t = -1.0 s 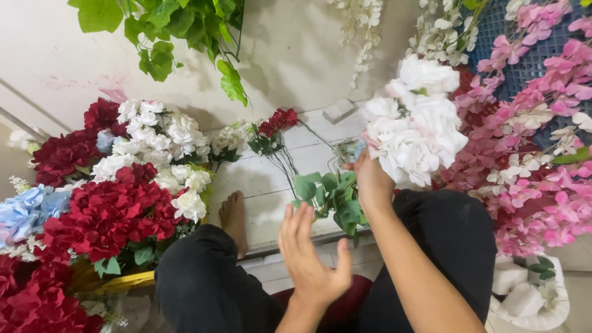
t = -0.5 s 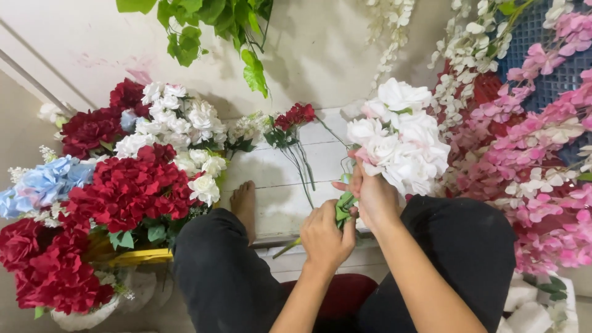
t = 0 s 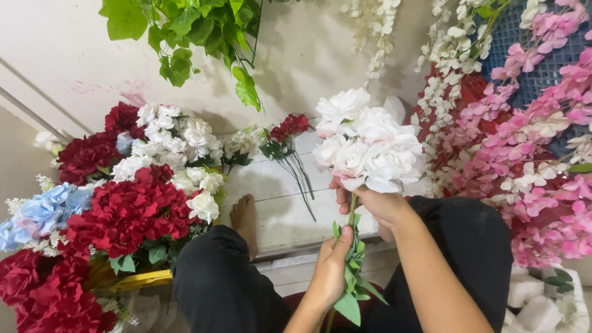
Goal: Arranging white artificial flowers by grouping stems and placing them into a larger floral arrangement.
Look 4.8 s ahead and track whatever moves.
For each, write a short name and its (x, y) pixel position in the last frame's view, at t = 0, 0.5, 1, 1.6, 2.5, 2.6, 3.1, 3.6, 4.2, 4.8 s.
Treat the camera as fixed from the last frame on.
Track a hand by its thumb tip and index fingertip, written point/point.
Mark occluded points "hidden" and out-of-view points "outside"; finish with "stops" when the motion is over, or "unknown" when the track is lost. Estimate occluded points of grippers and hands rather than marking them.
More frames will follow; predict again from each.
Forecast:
bunch of white artificial roses: (364, 155) (354, 144) (410, 147) (373, 159) (269, 144) (232, 145) (140, 161) (144, 178) (138, 200) (139, 185)
left hand: (345, 228)/(358, 253) (334, 243)/(342, 256) (350, 250)/(326, 217) (347, 233)/(349, 234) (260, 217)/(239, 200) (238, 219)/(200, 209) (173, 223)/(146, 212) (169, 225)/(133, 226) (162, 220)/(126, 220) (169, 215)/(174, 216)
right hand: (341, 177)/(335, 187) (339, 164)/(338, 186) (355, 166)/(345, 182) (354, 179)/(344, 190) (261, 189)/(259, 182) (228, 190)/(227, 184) (150, 201)/(164, 204) (154, 208)/(164, 204) (158, 221)/(159, 212) (166, 195)/(143, 180)

